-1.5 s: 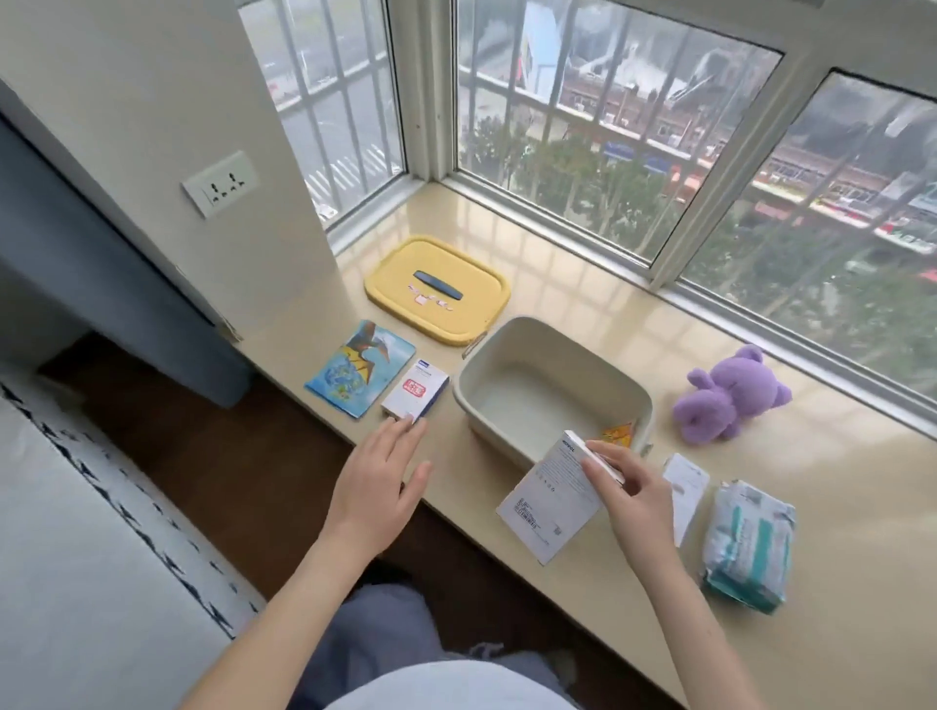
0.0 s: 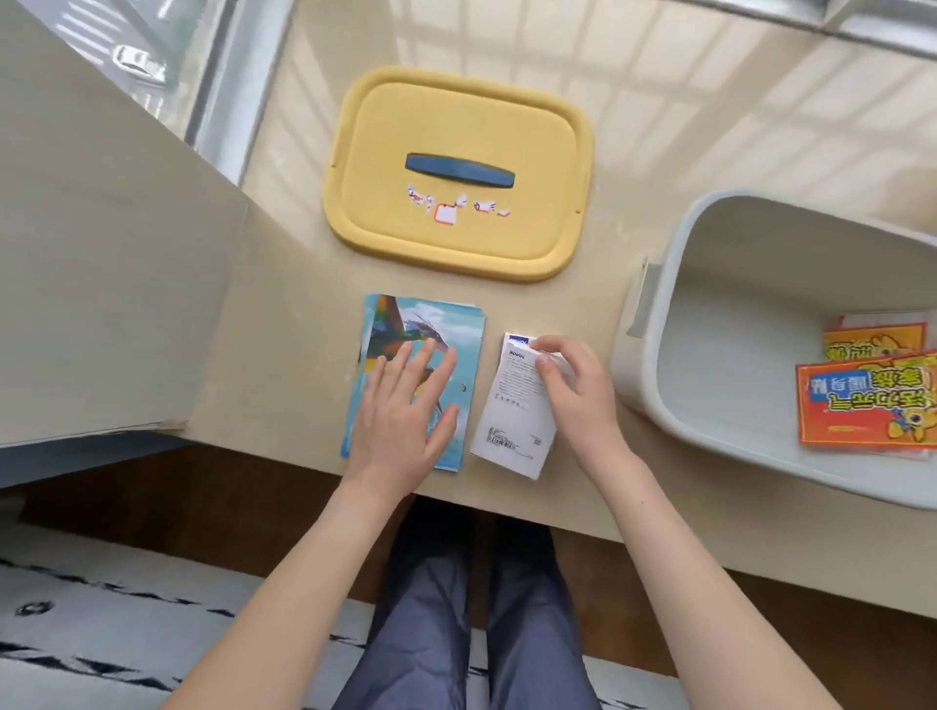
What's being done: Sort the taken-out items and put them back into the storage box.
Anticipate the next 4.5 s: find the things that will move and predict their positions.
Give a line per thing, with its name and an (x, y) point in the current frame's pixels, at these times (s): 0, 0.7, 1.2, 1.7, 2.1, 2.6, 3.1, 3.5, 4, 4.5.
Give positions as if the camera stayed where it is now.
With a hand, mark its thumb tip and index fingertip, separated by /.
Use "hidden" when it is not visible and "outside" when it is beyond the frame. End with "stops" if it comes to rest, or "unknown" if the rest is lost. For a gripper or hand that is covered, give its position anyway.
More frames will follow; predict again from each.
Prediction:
white and blue box with printed text: (521, 408) (525, 392) (537, 389) stops
left hand: (450, 402)/(446, 353) (442, 391)/(440, 343) (441, 405)/(440, 360) (443, 418)/(443, 343) (496, 508)/(496, 391) outside/(917, 423) outside (846, 379)/(811, 335) (847, 388)/(810, 345) (831, 381)/(800, 337)
right hand: (542, 359)/(530, 353) (500, 397)/(559, 360) (487, 411)/(560, 364) (587, 424)/(632, 360) (905, 673)/outside outside outside (905, 387)/outside (904, 391)/outside (898, 394)/outside

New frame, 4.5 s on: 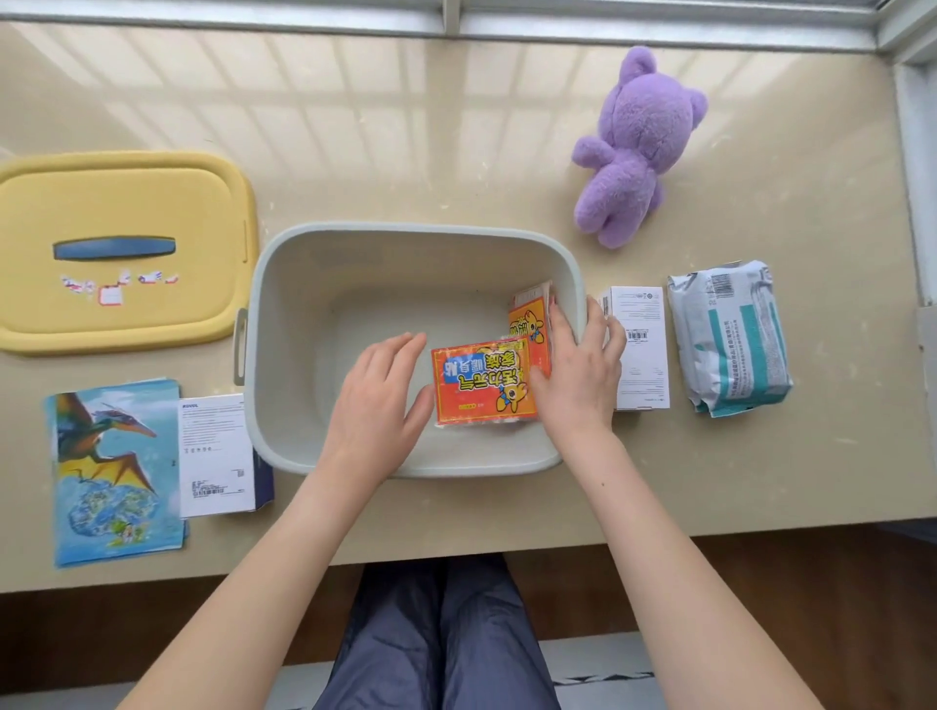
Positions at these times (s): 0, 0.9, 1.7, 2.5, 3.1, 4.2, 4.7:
stack of orange heat patch packets: (490, 376) (459, 370) (443, 382) (449, 391) (443, 397) (691, 322) (693, 328)
single orange heat patch packet: (533, 294) (533, 294) (533, 294) (533, 294) (533, 294) (537, 366) (512, 369)
left hand: (427, 382)/(415, 343) (361, 397)/(351, 359) (334, 397)/(327, 361) (334, 394)/(325, 360) (334, 395)/(327, 361) (554, 396)/(548, 375) (512, 393)/(523, 366)
right hand: (539, 364)/(555, 305) (479, 373)/(469, 320) (436, 371)/(490, 322) (446, 393)/(462, 366) (473, 395)/(440, 398) (704, 358)/(718, 323) (705, 363)/(720, 327)

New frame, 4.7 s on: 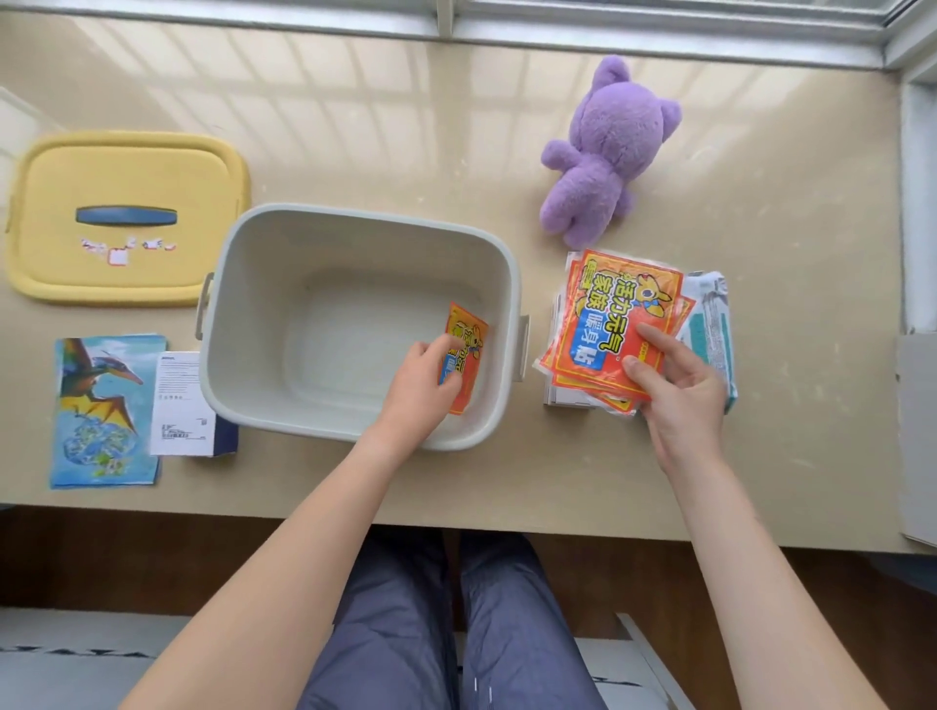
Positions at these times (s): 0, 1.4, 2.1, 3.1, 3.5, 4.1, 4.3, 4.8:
stack of orange heat patch packets: (616, 326) outside (812, 458) (821, 456) (821, 456) (803, 450) (798, 449) (794, 444)
single orange heat patch packet: (463, 356) (813, 533) (764, 460) (819, 463) (807, 459) (805, 458) (800, 457) (797, 453)
left hand: (449, 375)/(464, 351) (739, 522)/(751, 464) (728, 469)/(726, 435) (776, 470)/(791, 440) (772, 474)/(771, 424) (781, 459)/(757, 414) (772, 445)/(747, 408) (765, 472)/(749, 443)
right hand: (621, 361)/(639, 328) outside (826, 482)/(843, 446) (888, 486)/(891, 455) (869, 478)/(873, 449) (827, 468)/(840, 436) (836, 458)/(856, 431) (824, 483)/(834, 463)

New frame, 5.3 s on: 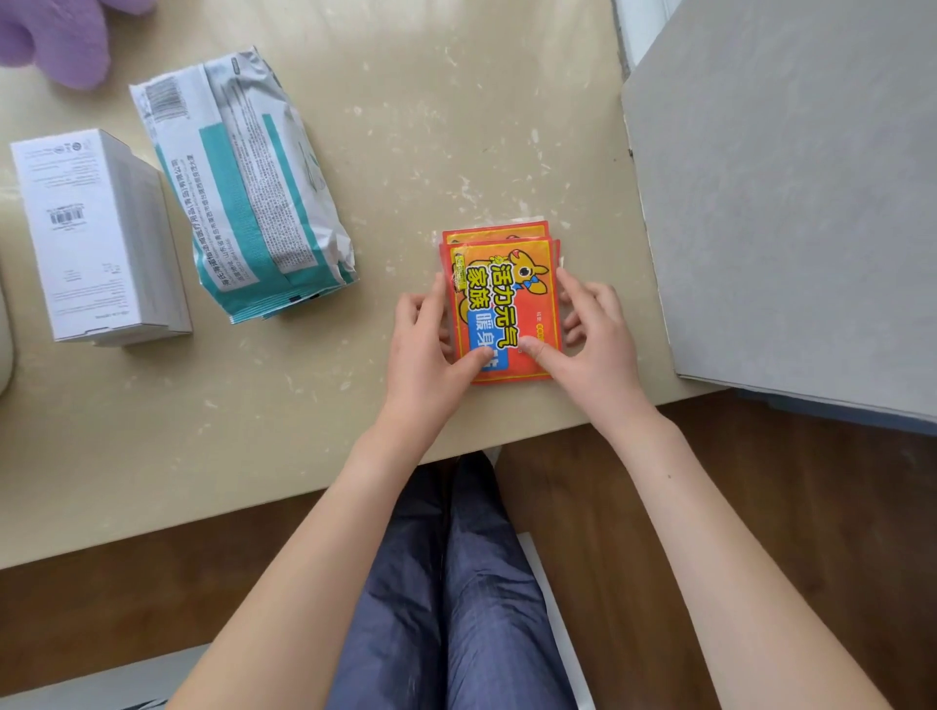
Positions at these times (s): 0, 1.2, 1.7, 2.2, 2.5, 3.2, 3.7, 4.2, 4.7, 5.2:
single orange heat patch packet: (502, 310) (488, 292) stops

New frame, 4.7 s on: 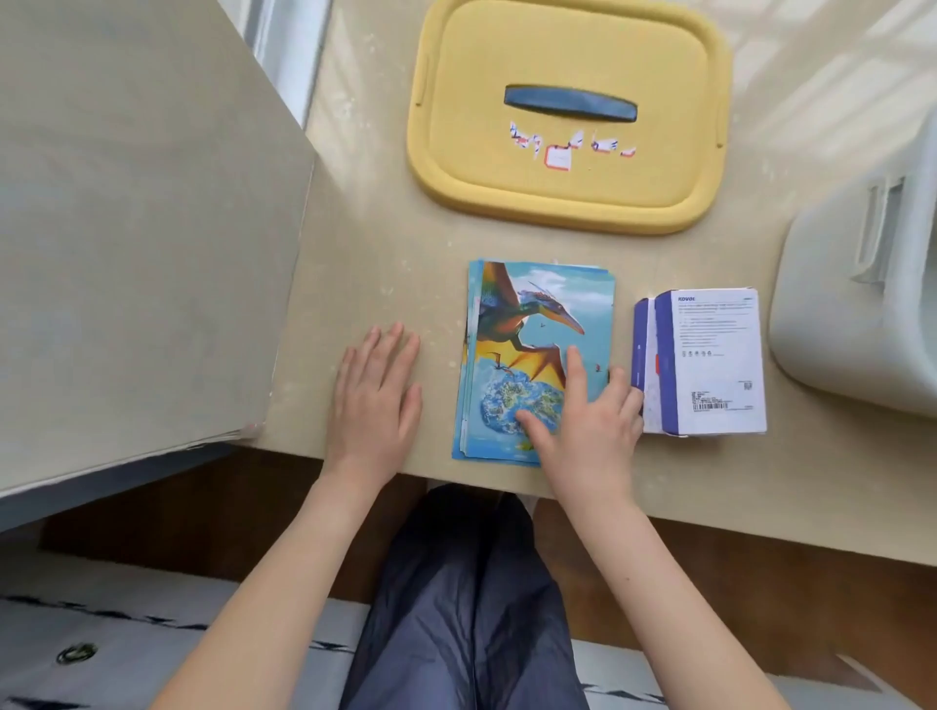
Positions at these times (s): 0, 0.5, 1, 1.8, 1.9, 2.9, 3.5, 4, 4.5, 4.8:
white and blue box with printed text: (713, 362) (713, 362) (713, 362) (713, 362) (713, 362) (713, 362) (715, 361) (705, 360) (750, 362) (747, 373)
white and blue box with red logo: (649, 366) (649, 366) (649, 366) (649, 366) (649, 366) (649, 366) (649, 366) (667, 417) (668, 348) (711, 449)
stack of blue dinosaur packets: (534, 363) (535, 363) (537, 364) (538, 382) (544, 384) outside outside outside outside outside
left hand: (410, 384)/(408, 336) (404, 388)/(403, 341) (405, 388)/(403, 341) (406, 391)/(403, 343) (407, 391)/(403, 346) (718, 423)/(673, 324) (732, 374)/(638, 319) (733, 377)/(630, 322) (766, 385)/(700, 308) (759, 387)/(701, 320)
right hand: (524, 406)/(580, 350) (519, 415)/(574, 344) (519, 412)/(576, 331) (548, 426)/(559, 369) (555, 430)/(565, 373) outside outside outside outside outside

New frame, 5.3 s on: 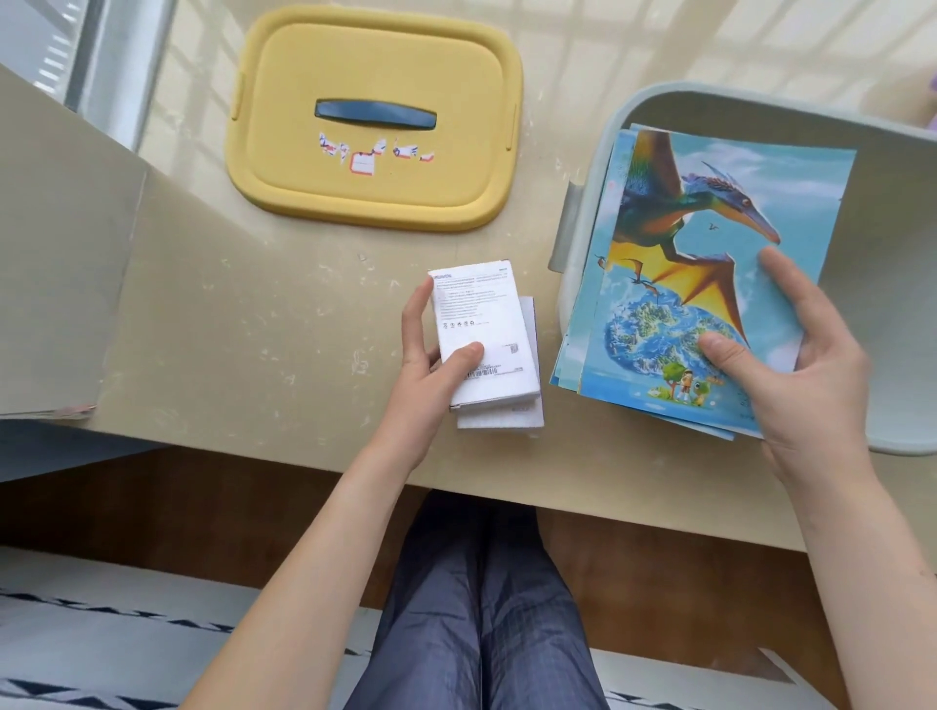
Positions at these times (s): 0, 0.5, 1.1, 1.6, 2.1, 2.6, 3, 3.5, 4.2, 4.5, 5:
white and blue box with printed text: (483, 334) (464, 311) (585, 185) (526, 167) (475, 216) (485, 239) (488, 245) (480, 250) (855, 186) (819, 280) (843, 275)
white and blue box with red logo: (507, 398) (498, 392) (601, 302) (557, 245) (511, 280) (513, 302) (517, 307) (508, 314) (816, 299) (776, 351) (790, 251)
stack of blue dinosaur packets: (706, 283) (819, 319) (895, 266) (687, 271) (668, 292) (672, 290) (663, 291) (660, 292) (684, 288) stops
left hand: (479, 348)/(445, 285) (468, 336)/(443, 258) (586, 220)/(555, 112) (507, 194)/(492, 113) (454, 238)/(438, 167) (476, 261)/(461, 185) (487, 270)/(456, 184) (469, 269)/(441, 177) (827, 225)/(829, 49) (814, 299)/(817, 205) (862, 279)/(833, 207)
right hand: (697, 339)/(757, 256) (792, 376)/(909, 267) (866, 326)/outside (689, 315)/(715, 244) (664, 318)/(699, 266) (660, 329)/(703, 241) (665, 317)/(722, 245) (664, 327)/(716, 259) (924, 318)/outside (917, 316)/outside (914, 320)/outside

